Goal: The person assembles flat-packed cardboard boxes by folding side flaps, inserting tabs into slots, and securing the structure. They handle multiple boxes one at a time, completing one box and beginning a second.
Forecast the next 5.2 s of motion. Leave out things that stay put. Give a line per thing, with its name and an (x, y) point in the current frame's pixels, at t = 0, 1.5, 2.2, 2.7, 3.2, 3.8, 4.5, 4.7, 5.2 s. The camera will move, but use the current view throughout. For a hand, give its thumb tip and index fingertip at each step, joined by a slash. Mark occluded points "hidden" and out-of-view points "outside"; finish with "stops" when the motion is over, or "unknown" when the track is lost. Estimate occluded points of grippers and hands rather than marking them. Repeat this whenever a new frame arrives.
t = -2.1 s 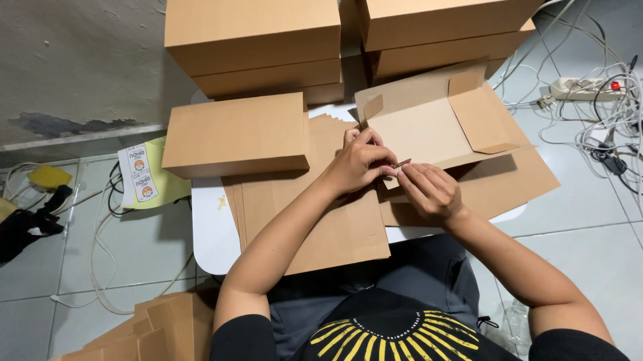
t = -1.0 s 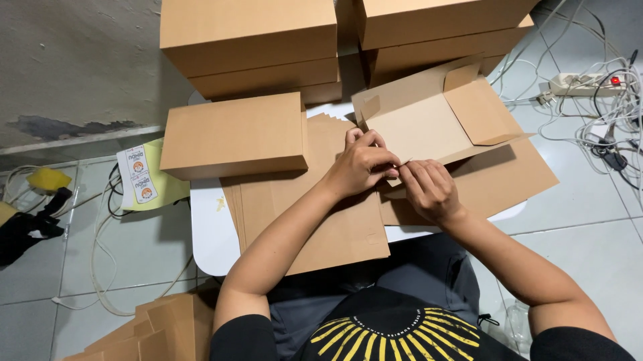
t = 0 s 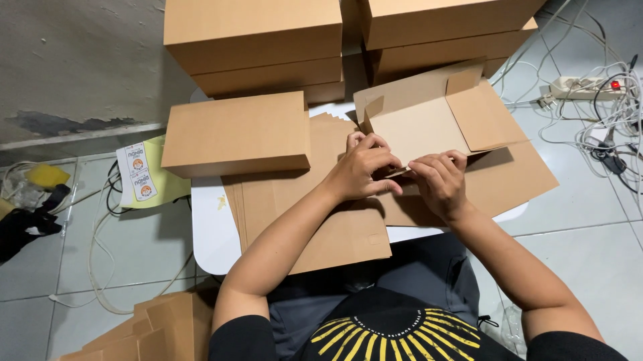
open brown cardboard box tray: (430, 124) (468, 123) (536, 155) (531, 162) (452, 154) (415, 144) (407, 134) (390, 132) (378, 131)
left hand: (403, 194)/(399, 167) (372, 148)/(368, 121) (378, 156)/(376, 129) (401, 190)/(377, 124) (391, 169)/(386, 140) (391, 173)/(381, 178) (449, 168)/(452, 136) (452, 162)/(455, 140) (431, 155)/(432, 147)
right hand: (409, 169)/(408, 164) (487, 173)/(465, 173) (523, 215)/(572, 188) (587, 230)/(610, 209) (553, 150)/(549, 145) (531, 153)/(524, 129) (477, 166)/(472, 168) (465, 163)/(458, 165) (451, 156)/(448, 154)

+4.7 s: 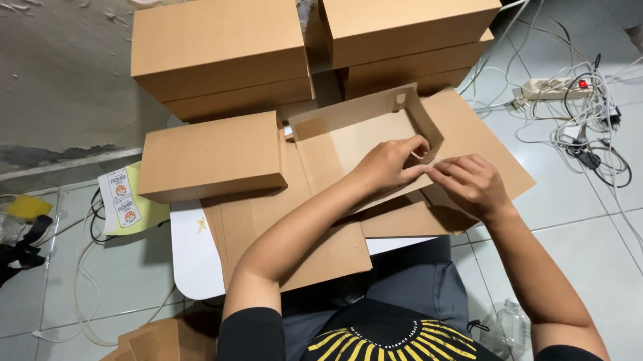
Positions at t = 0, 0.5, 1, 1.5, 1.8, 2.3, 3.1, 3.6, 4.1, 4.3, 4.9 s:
open brown cardboard box tray: (364, 145) (352, 145) (348, 145) (348, 144) (348, 144) (344, 144) (347, 147) (349, 148) (349, 147) (347, 146) (355, 140)
left hand: (425, 171)/(427, 150) (405, 165)/(406, 157) (402, 164)/(406, 153) (402, 165)/(409, 154) (402, 165)/(410, 159) (398, 162)/(408, 156) (406, 167)/(411, 162) (406, 169)/(410, 165) (409, 179)/(409, 169) (403, 181)/(407, 162) (411, 172)/(401, 162)
right hand: (437, 172)/(431, 174) (423, 165)/(420, 164) (417, 165)/(416, 165) (418, 164)/(415, 164) (421, 162)/(417, 165) (428, 158)/(412, 158) (431, 159)/(424, 162) (431, 159)/(423, 160) (424, 152)/(420, 153) (419, 155)/(424, 156) (425, 150)/(425, 154)

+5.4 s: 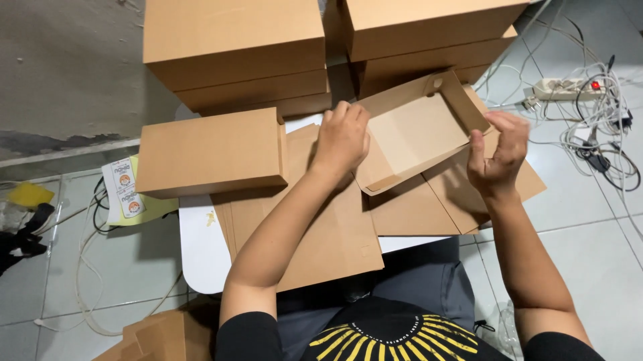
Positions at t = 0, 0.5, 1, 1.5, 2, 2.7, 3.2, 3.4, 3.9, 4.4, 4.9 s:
open brown cardboard box tray: (417, 132) (409, 129) (405, 136) (403, 133) (405, 131) (413, 128) (409, 129) (412, 128) (413, 126) (416, 127) (419, 126)
left hand: (362, 130)/(364, 120) (356, 147)/(358, 103) (339, 134)/(343, 122) (327, 122)/(330, 116) (331, 128)/(334, 112) (322, 125)/(332, 116) (320, 131)/(331, 119) (319, 132)/(329, 120) (322, 130)/(332, 110) (336, 126)/(327, 98) (337, 127)/(330, 96)
right hand: (478, 131)/(486, 118) (362, 185)/(398, 177) (374, 201)/(381, 158) (377, 191)/(377, 154) (388, 179)/(373, 142) (391, 174)/(370, 147) (378, 186)/(371, 153) (381, 184)/(388, 182) (386, 141)/(367, 126) (350, 114)/(355, 117) (352, 119)/(360, 116)

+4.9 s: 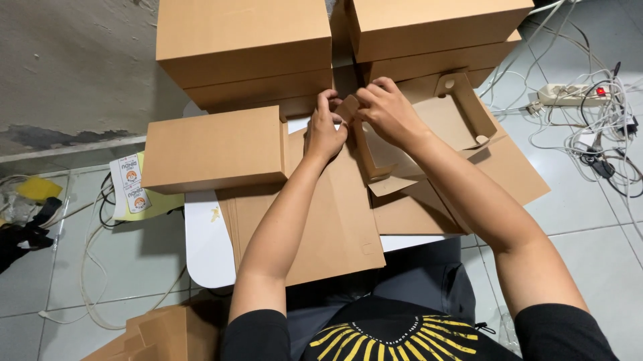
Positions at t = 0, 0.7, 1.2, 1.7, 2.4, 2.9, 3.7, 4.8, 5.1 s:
left hand: (343, 126)/(336, 96) (343, 121)/(345, 107) (342, 122)/(344, 105) (345, 117)/(345, 112) (344, 118)/(348, 116) (339, 117)/(345, 107) (375, 155)/(373, 149) stops
right hand: (358, 118)/(365, 115) (364, 115)/(357, 119) (357, 116)/(364, 114) (351, 120)/(361, 115) (355, 107)/(362, 106) (383, 101)/(381, 85) (382, 161)/(395, 168) (383, 159)/(383, 160) (383, 158)/(383, 159)

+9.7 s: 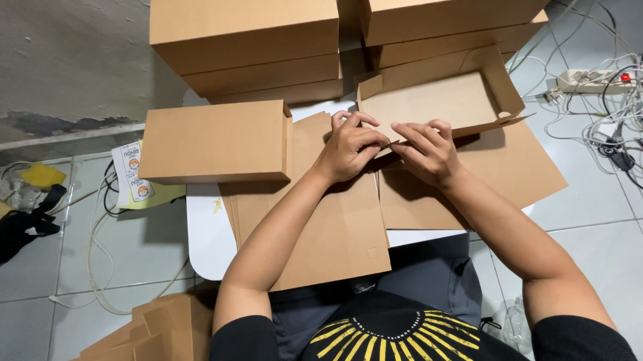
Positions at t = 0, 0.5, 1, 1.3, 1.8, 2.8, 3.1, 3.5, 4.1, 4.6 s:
open brown cardboard box tray: (436, 100) (437, 102) (436, 101) (436, 102) (477, 114) (468, 160) (464, 159) (458, 153) (382, 128) (367, 131)
left hand: (381, 145)/(385, 147) (378, 148)/(379, 138) (385, 141)/(377, 143) (389, 145)/(381, 143) (371, 145)/(370, 112) (398, 173)/(397, 142) (396, 170)/(378, 151) (417, 174)/(392, 168) (369, 179)/(356, 170) (420, 150)/(416, 137)
right hand: (398, 147)/(395, 148) (396, 139)/(395, 130) (394, 140)/(383, 131) (391, 149)/(383, 133) (462, 166)/(459, 169) (568, 164)/(570, 151) (580, 167)/(541, 151) (598, 160)/(549, 140) (496, 154)/(472, 135) (439, 154)/(439, 148)

